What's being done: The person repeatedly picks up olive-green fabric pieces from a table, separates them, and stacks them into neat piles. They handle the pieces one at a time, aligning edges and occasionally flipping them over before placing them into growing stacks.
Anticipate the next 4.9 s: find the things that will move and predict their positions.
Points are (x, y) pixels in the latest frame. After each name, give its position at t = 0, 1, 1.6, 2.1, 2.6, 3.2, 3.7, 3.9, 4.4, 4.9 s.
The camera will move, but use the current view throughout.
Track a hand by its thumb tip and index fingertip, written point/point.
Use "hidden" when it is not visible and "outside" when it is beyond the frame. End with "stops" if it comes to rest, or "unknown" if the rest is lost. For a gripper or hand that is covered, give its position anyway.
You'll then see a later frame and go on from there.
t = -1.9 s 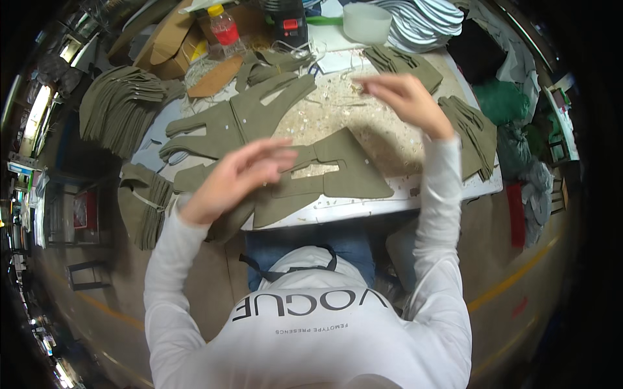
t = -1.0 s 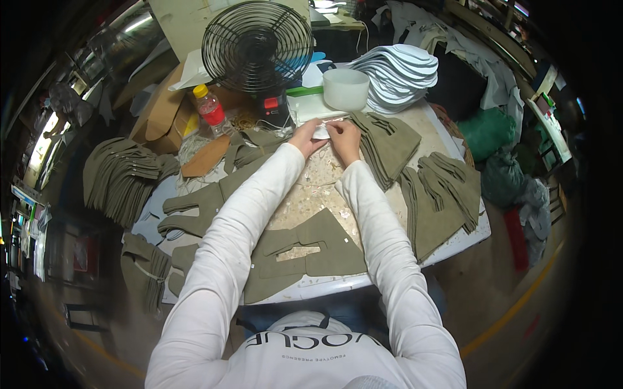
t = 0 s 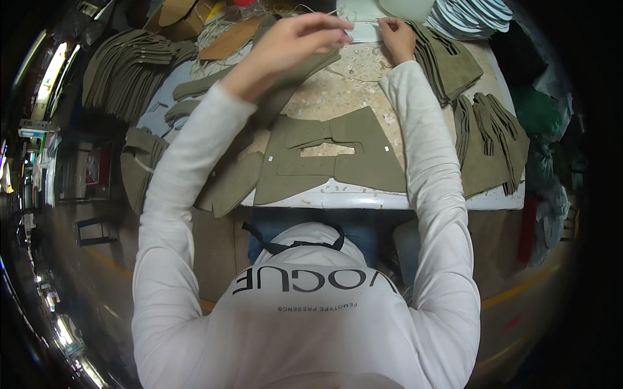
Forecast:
olive slotted fabric piece: (285, 160) (285, 160) (285, 160) (285, 160) (285, 160) (291, 159) (292, 168) (280, 178) hidden hidden
olive slotted fabric piece: (375, 156) (375, 156) (375, 156) (375, 156) (375, 156) (389, 152) (328, 133) (311, 144) (299, 151) (103, 38)
left hand: (335, 32)/(347, 29) (259, 189)/(262, 180) (313, 170)/(311, 165) (313, 168)/(312, 164) (285, 160)/(283, 155) (282, 160)/(282, 137) (277, 171)/(281, 145) (276, 169)/(280, 144) (268, 154)/(287, 130) (78, 56)/(81, 38)
right hand: (377, 20)/(381, 22) (371, 54)/(376, 52) (332, 171)/(335, 167) (330, 172)/(334, 166) (336, 174)/(341, 167) (405, 155)/(395, 128) (333, 182)/(320, 139) (297, 189)/(288, 150) (376, 108)/(369, 95) (389, 117)/(382, 107)

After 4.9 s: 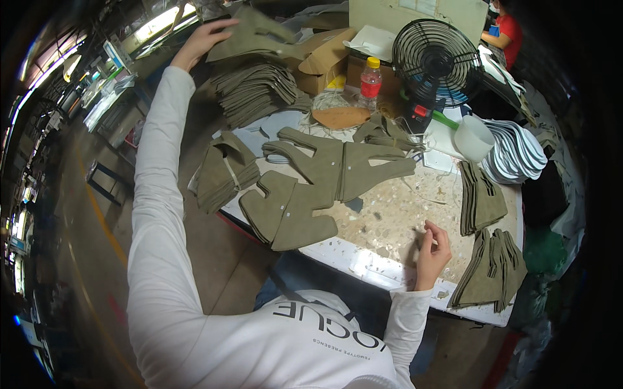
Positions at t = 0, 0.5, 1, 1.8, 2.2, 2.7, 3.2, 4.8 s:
olive slotted fabric piece: (251, 39) (241, 65) (241, 54) stops
olive long-pronged fabric piece: (326, 165) (326, 165) (329, 159) (321, 134) (368, 207) (375, 240) (376, 243) (355, 250)
olive long-pronged fabric piece: (359, 165) (359, 165) (358, 165) (422, 165) (491, 212) (411, 250) (406, 250) (456, 286)
left hand: (229, 36)/(240, 23) (220, 59)/(219, 51) (313, 183)/(322, 174) (313, 128)/(316, 123) (353, 235)/(361, 225) (352, 270)/(363, 266) (351, 247)/(354, 234) (346, 266)/(350, 234)
right hand: (430, 230)/(427, 222) (425, 227)/(421, 219) (359, 195)/(356, 187) (452, 155)/(450, 149) (506, 225)/(507, 218) (391, 291)/(394, 282) (377, 294)/(384, 284) (478, 268)/(487, 246)

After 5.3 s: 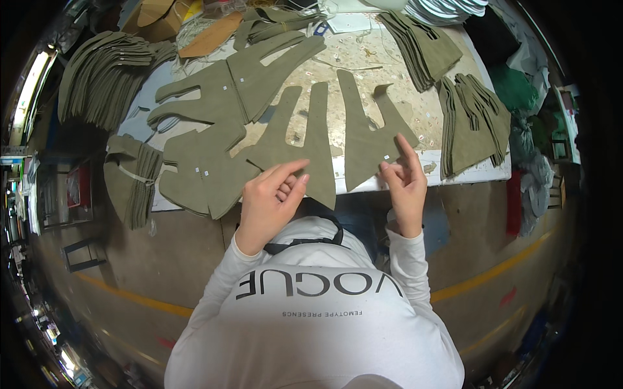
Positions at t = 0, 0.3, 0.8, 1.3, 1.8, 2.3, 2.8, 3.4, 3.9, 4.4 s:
olive long-pronged fabric piece: (292, 156) (294, 158) (277, 154) stops
olive long-pronged fabric piece: (375, 146) (376, 155) (373, 160) stops
white sticker sheet: (349, 23) (349, 23) (349, 23) (341, 25) (336, 21) (349, 23) stops
left hand: (304, 178)/(305, 164) (312, 180)/(313, 175) (284, 165)/(292, 136) (340, 32)/(339, 36) (342, 30)/(340, 25) (347, 38)/(347, 26) (344, 134)/(330, 122) (352, 117)/(335, 85) (350, 115)/(335, 87) (353, 114)/(344, 82)
right hand: (381, 166)/(398, 137) (380, 177)/(398, 145) (404, 140)/(409, 121) (354, 24)/(353, 20) (346, 25)/(350, 22) outside (366, 109)/(363, 105) (374, 111)/(369, 103) (367, 114)/(363, 109) (362, 115)/(365, 114)

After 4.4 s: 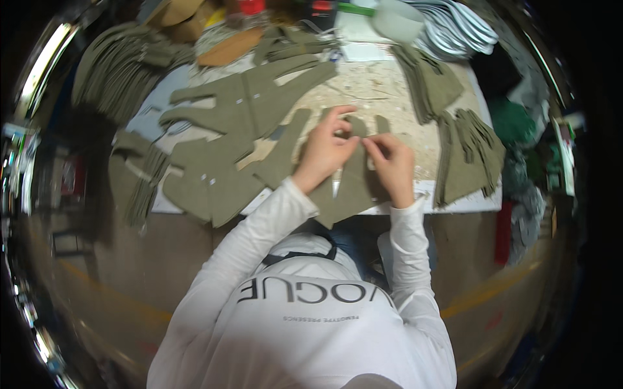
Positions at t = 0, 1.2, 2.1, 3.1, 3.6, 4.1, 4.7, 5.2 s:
olive short notched fabric piece: (227, 180) (227, 166) (207, 180) (285, 176) (273, 165) (294, 173) (296, 175) (298, 178)
olive short notched fabric piece: (192, 177) (194, 173) (168, 192) (169, 196) (167, 192) (167, 180) (339, 155) (372, 184)
left hand: (357, 141)/(352, 109) (175, 185)/(160, 176) (159, 188)/(155, 171) (150, 182)/(155, 167) (156, 183)/(152, 167) (159, 180)/(149, 164) (317, 177)/(321, 139) (338, 200)/(347, 177)
right hand: (365, 142)/(368, 142) (242, 215)/(228, 201) (222, 194)/(223, 188) (333, 184)/(327, 176) (290, 173)/(276, 128) (331, 195)/(327, 164) (407, 164)/(398, 147) (395, 185)/(399, 170)

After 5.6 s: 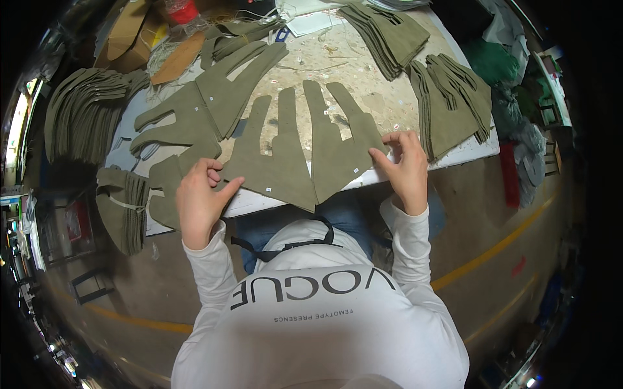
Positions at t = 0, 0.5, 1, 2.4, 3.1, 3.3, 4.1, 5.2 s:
olive long-pronged fabric piece: (263, 173) (256, 164) (255, 118) (200, 182) (283, 157) (268, 166) (264, 174) hidden
olive long-pronged fabric piece: (349, 156) (343, 158) (360, 158) (349, 142) (363, 174) (350, 149) (294, 133) (66, 76)
olive short notched fabric piece: (273, 173) (264, 165) (271, 117) (216, 178) (291, 156) (274, 166) (275, 170) hidden
olive short notched fabric piece: (346, 156) (341, 155) (364, 150) (359, 141) (362, 176) (350, 149) hidden hidden
left hand: (239, 178)/(220, 167) (247, 165)/(242, 159) (244, 119)/(240, 96) (191, 186)/(188, 153) (271, 161)/(275, 121) (255, 175)/(258, 143) (248, 171)/(244, 142) (47, 78)/(58, 51)
right hand: (377, 149)/(389, 129) (367, 149)/(409, 114) (386, 154)/(392, 123) (371, 131)/(361, 110) (367, 142)/(364, 124) (365, 144)/(361, 121) (312, 152)/(292, 116) (336, 104)/(324, 94)

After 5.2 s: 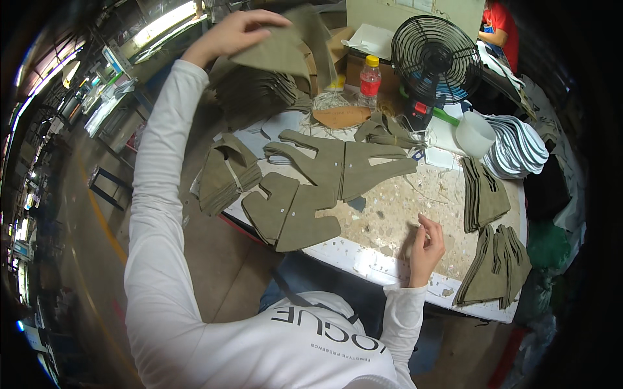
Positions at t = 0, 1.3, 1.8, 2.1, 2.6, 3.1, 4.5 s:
olive long-pronged fabric piece: (277, 51) (244, 61) (244, 61) (244, 61) (244, 61) hidden hidden
olive long-pronged fabric piece: (327, 165) (332, 159) (330, 132) (377, 233) (378, 239) stops
olive long-pronged fabric piece: (360, 165) (361, 160) (387, 143) (454, 167) (423, 241) (406, 252) (402, 251)
left hand: (266, 35)/(286, 26) (311, 181)/(319, 172) (314, 140)/(317, 133) (363, 259)/(371, 252) (352, 273)/(366, 263) (353, 277)/(366, 268) (259, 209)/(245, 195)
right hand: (423, 228)/(420, 216) (352, 201)/(350, 186) (399, 151)/(403, 143) (483, 152)/(490, 144) (411, 282)/(411, 263) (392, 299)/(393, 279) (312, 254)/(308, 242)

